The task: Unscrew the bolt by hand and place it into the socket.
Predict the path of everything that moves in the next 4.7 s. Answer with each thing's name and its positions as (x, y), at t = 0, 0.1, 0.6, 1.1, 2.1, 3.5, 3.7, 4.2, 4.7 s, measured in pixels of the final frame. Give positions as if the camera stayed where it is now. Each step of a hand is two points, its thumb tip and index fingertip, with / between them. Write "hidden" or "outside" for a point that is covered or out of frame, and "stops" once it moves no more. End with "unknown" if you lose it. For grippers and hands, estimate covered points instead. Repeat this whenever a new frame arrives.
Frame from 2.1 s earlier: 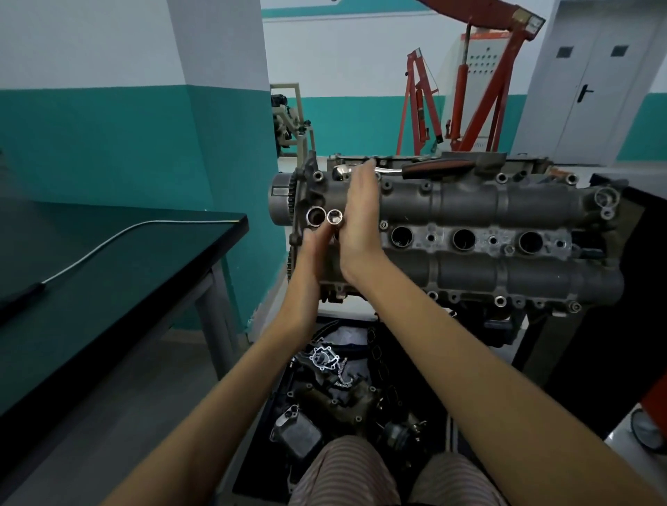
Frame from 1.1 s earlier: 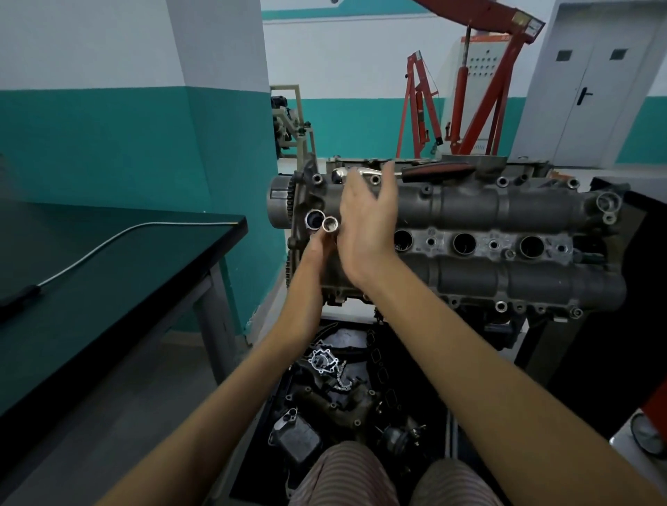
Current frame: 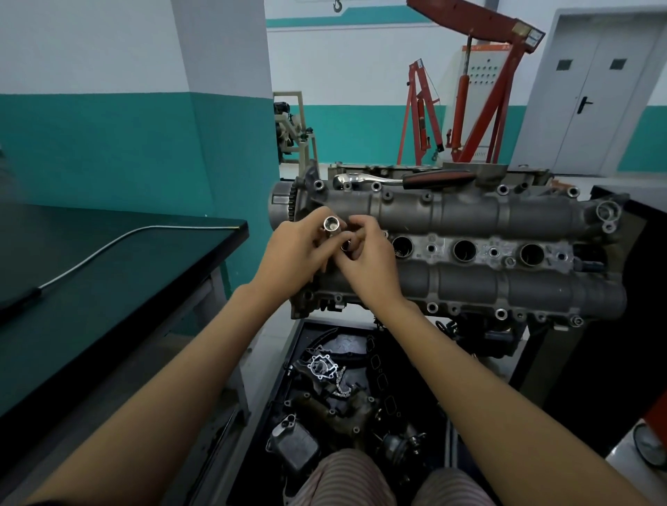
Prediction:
left hand: (347, 232)/(338, 230) (351, 228)/(327, 233) (349, 233)/(325, 236) (349, 232)/(322, 237) (347, 231)/(322, 235) (344, 226)/(332, 223) (348, 224)/(325, 229) (345, 226)/(326, 230) (346, 223)/(324, 235)
right hand: (331, 242)/(343, 224) (331, 241)/(346, 240) (331, 243)/(338, 234) (332, 243)/(339, 227) (335, 243)/(341, 223) (338, 238)/(341, 228) (336, 237)/(346, 241) (334, 239)/(341, 227) (336, 240)/(339, 224)

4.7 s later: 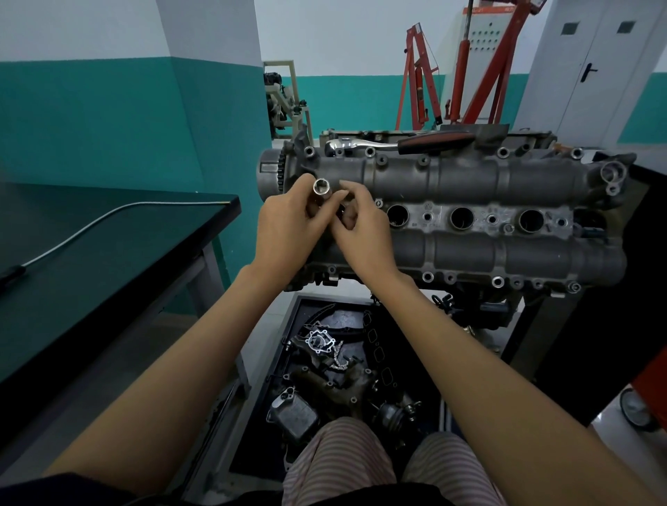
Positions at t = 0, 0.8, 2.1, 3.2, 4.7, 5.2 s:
left hand: (339, 189)/(315, 203) (332, 199)/(326, 193) (339, 199)/(313, 207) (341, 198)/(315, 209) (346, 193)/(312, 210) (340, 197)/(331, 182)
right hand: (329, 209)/(332, 193) (330, 210)/(328, 208) (327, 211)/(335, 207) (327, 209)/(334, 198) (324, 215)/(329, 210) (330, 209)/(327, 208)

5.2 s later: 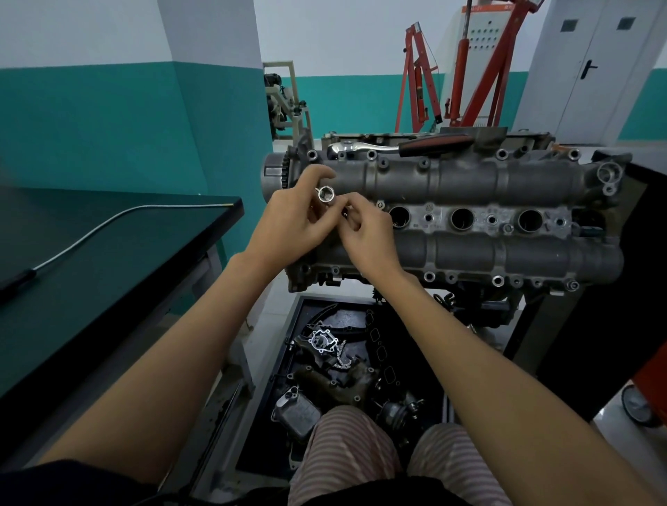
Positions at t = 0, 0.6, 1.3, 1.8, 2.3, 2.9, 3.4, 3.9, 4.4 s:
left hand: (343, 200)/(334, 185) (347, 200)/(338, 199) (346, 203)/(337, 193) (349, 200)/(328, 201) (349, 199)/(327, 202) (348, 196)/(323, 204) (350, 197)/(321, 202) stops
right hand: (333, 212)/(330, 211) (336, 211)/(345, 216) (338, 212)/(334, 207) (337, 211)/(338, 215) (333, 213)/(337, 216) (335, 212)/(339, 214) (337, 213)/(338, 213) (335, 211)/(340, 205) (335, 210)/(336, 191)

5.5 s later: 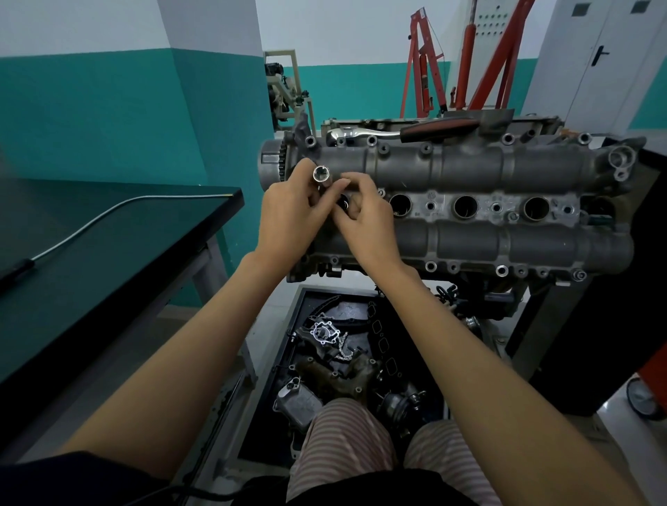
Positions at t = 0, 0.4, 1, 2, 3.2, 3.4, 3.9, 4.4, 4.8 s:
left hand: (340, 179)/(317, 189) (336, 183)/(326, 179) (335, 180)/(317, 189) (337, 185)/(325, 183) (343, 187)/(327, 184) (334, 183)/(324, 186) (336, 185)/(330, 179) (342, 186)/(320, 189) (336, 185)/(323, 185)
right hand: (331, 201)/(335, 184) (336, 197)/(332, 192) (336, 196)/(332, 189) (336, 196)/(334, 199) (333, 198)/(338, 204) (336, 195)/(329, 186) (337, 196)/(333, 194) (337, 198)/(341, 203) (335, 196)/(337, 197)

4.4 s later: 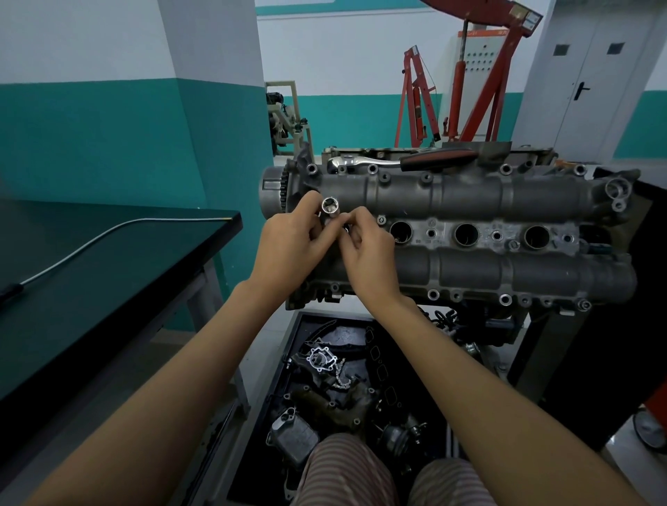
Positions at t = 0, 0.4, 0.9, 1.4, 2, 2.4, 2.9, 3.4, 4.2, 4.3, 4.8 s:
left hand: (343, 214)/(321, 217) (338, 213)/(325, 213) (343, 213)/(326, 211) (345, 212)/(319, 224) (346, 216)/(329, 215) (347, 210)/(315, 223) (347, 214)/(319, 223) (347, 212)/(321, 218) (349, 215)/(339, 210) (346, 212)/(341, 211) (353, 170)/(336, 199)
right hand: (338, 225)/(342, 231) (337, 223)/(338, 224) (338, 224)/(334, 221) (336, 224)/(336, 229) (334, 223)/(336, 228) (331, 224)/(340, 226) (333, 225)/(342, 228) (335, 225)/(339, 230) (336, 232)/(332, 230) (339, 232)/(327, 228) (336, 200)/(315, 224)

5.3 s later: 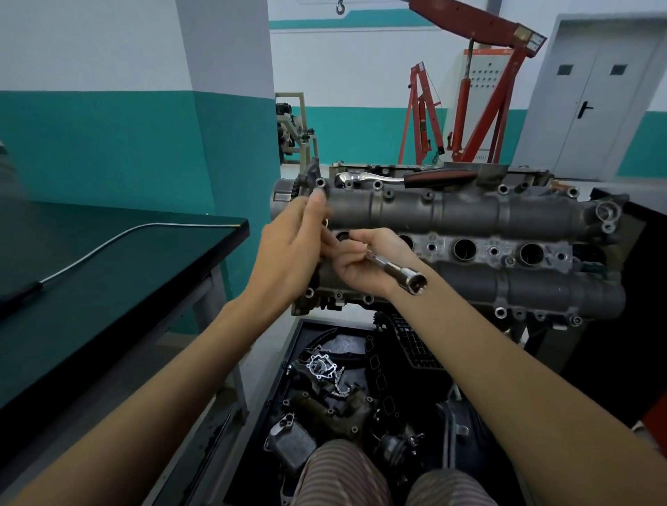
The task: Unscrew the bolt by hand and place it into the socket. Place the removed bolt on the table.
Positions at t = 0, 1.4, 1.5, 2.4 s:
chrome socket with extension bar: (388, 267) (366, 312) (368, 319) (181, 312)
spark plug (bolt): hidden (347, 203) (326, 196) (136, 243)
left hand: (318, 193)/(336, 219) (341, 180)/(361, 193) (317, 163)/(337, 175) (136, 249)/(141, 255)
right hand: (343, 234)/(335, 233) (345, 183)/(356, 242) (339, 184)/(348, 242) (156, 251)/(148, 254)

